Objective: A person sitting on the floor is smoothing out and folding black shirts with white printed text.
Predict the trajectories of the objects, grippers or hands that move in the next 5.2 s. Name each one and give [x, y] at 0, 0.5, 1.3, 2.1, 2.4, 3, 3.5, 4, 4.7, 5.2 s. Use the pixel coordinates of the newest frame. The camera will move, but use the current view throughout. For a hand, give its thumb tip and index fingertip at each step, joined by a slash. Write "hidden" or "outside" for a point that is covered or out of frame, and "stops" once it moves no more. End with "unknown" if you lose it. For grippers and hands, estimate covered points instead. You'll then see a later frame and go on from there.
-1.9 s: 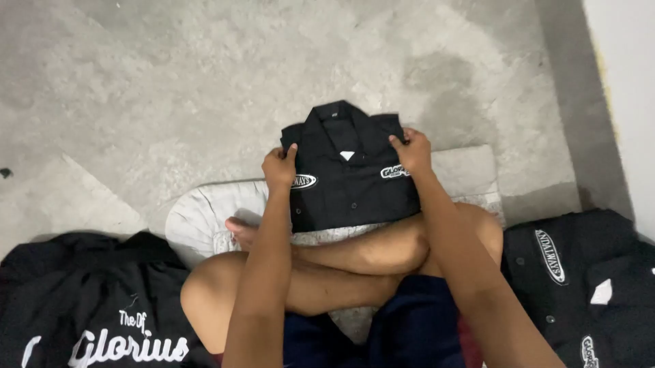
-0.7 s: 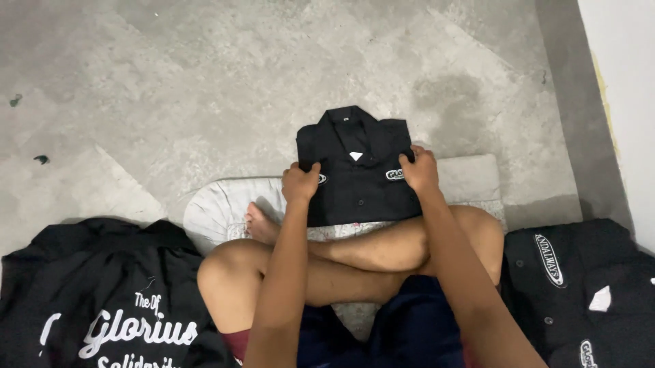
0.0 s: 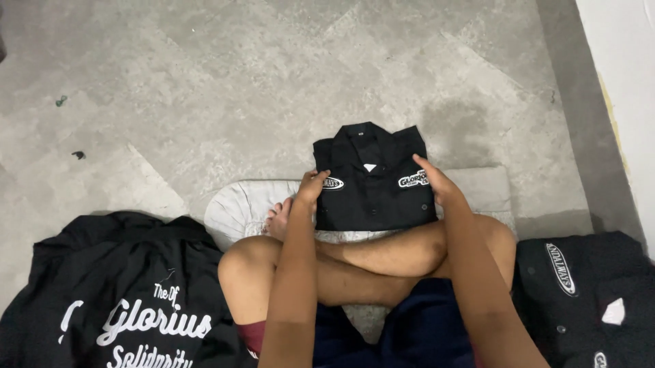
folded black collared shirt with chest patches: [372, 182] [373, 186] [609, 319] [584, 317] [611, 284] hidden hidden hidden hidden hidden
black long-sleeved shirt with white lettering: [143, 322] [143, 322] [143, 322] [143, 322] [143, 322] [189, 337] [197, 335] [196, 337] [197, 345] outside
left hand: [328, 169]/[318, 173] [339, 168]/[327, 163] [628, 262]/[631, 236] [579, 316]/[598, 285] [545, 245]/[551, 222] outside outside outside [169, 293]/[173, 290] [102, 350]/[108, 357]
right hand: [406, 150]/[410, 163] [401, 168]/[408, 163] [616, 359]/[607, 366] [580, 326]/[619, 319] [603, 287]/[641, 273] [193, 252]/[173, 236] [183, 254]/[179, 214] [174, 276]/[178, 252] [135, 309]/[154, 288] [193, 325]/[182, 329]

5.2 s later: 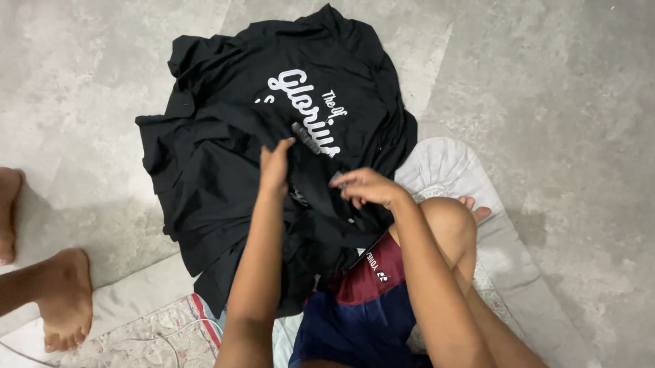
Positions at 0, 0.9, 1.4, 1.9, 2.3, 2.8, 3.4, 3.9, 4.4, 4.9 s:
black long-sleeved shirt with white lettering: [276, 199] [387, 155] [614, 270] [623, 306] [602, 288] [592, 283] [568, 276] [571, 294] [558, 289] [596, 272]
left hand: [294, 132]/[279, 134] [334, 167]/[338, 159] [555, 261]/[556, 255] [547, 300]/[508, 277] [522, 255]/[500, 248] [525, 268]/[553, 247] [528, 270]/[543, 234] [517, 259]/[519, 228] [522, 259]/[532, 235] [575, 220]/[600, 204]
right hand: [346, 196]/[332, 185] [543, 157]/[540, 159] [559, 335]/[552, 340] [571, 333]/[563, 330] [560, 325]/[574, 328] [579, 330]/[585, 321] [590, 341]/[592, 332] [555, 365]/outside [601, 301]/[622, 298] outside

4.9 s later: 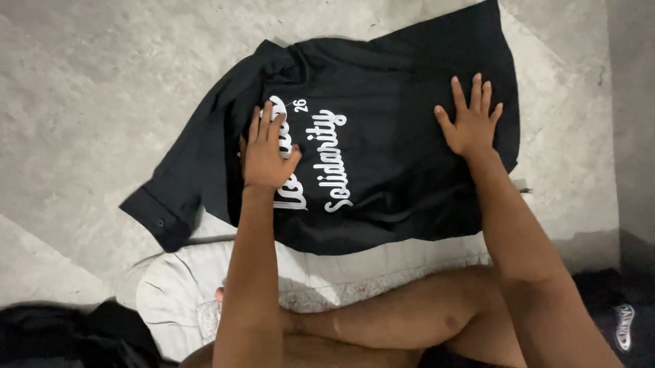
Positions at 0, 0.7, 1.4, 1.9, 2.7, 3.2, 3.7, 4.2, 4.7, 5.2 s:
black long-sleeved shirt with white lettering: [363, 148] [364, 180] [357, 167] [360, 172] [361, 171] [363, 176] [365, 184] [349, 210] [355, 219] [354, 234]
left hand: [295, 148]/[282, 115] [324, 224]/[301, 194] [329, 224]/[306, 194] [328, 225]/[305, 194] [325, 226]/[302, 194] [332, 231]/[306, 193] [272, 251]/[255, 249] [222, 236]/[231, 220] [250, 230]/[234, 225] [243, 236]/[224, 227]
right hand: [436, 107]/[454, 80] [393, 171]/[395, 141] [228, 122]/[231, 122] [334, 33]/[343, 7] [352, 45]/[343, 21] [402, 268]/[400, 246] [378, 277]/[372, 248] [371, 304]/[371, 292] outside/[346, 352] outside

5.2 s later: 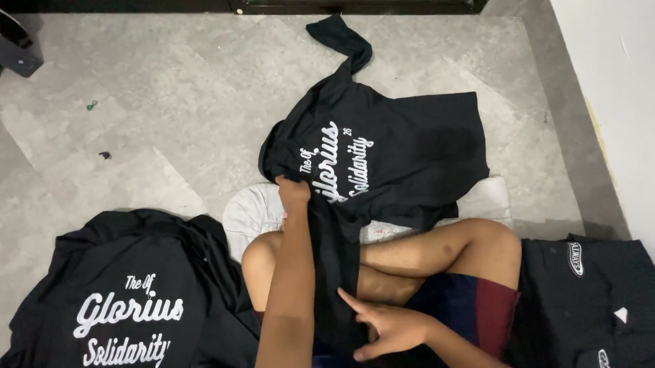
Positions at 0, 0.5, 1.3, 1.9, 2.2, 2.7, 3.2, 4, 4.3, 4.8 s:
black long-sleeved shirt with white lettering: [379, 155] [383, 158] [386, 153] [389, 155] [389, 157] [391, 153] [384, 152] [385, 138] stops
left hand: [299, 183]/[286, 178] [302, 190]/[284, 183] [299, 188]/[285, 182] [296, 189]/[284, 181] [291, 186]/[282, 179] [306, 183]/[291, 168] [358, 205]/[338, 170] [327, 173]/[321, 172] [308, 194]/[305, 185] [320, 215]/[318, 184]
right hand: [356, 357]/[341, 288] [468, 176]/[481, 165] [488, 177]/[482, 175] [486, 193]/[492, 196] [489, 200]/[495, 201] [499, 191]/[511, 183] [399, 157]/[413, 139] [357, 249]/[354, 226] [359, 292]/[348, 261] [365, 217]/[357, 203]

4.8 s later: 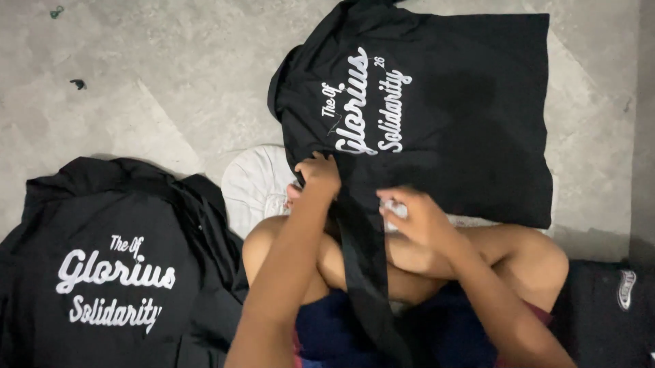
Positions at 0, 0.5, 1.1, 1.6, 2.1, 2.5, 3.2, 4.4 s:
black long-sleeved shirt with white lettering: [420, 114] [413, 101] [404, 103] [408, 99] [407, 89] [414, 99] [417, 91] [418, 79]
left hand: [328, 198]/[330, 158] [362, 170]/[362, 155] [372, 165]/[361, 153] [369, 164]/[362, 154] [371, 167]/[361, 152] [381, 174]/[358, 151] [374, 179]/[357, 155] [383, 180]/[381, 188]
right hand: [384, 217]/[377, 198] [342, 46]/[342, 34] [312, 33]/[311, 31] [364, 17]/[358, 6] outside [448, 10]/outside [361, 18]/outside [301, 83]/[289, 63]

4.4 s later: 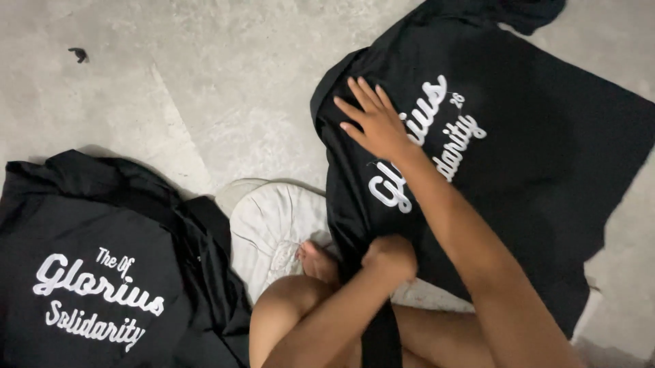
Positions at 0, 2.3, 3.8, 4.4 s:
black long-sleeved shirt with white lettering: [481, 164] [476, 218] [461, 189] [478, 218]
left hand: [407, 257]/[401, 257] [372, 254]/[342, 226] [377, 241]/[376, 243] [396, 274]/[419, 269]
right hand: [343, 126]/[334, 101] [414, 230]/[426, 214] [539, 276]/[540, 270] [516, 326]/[529, 311]

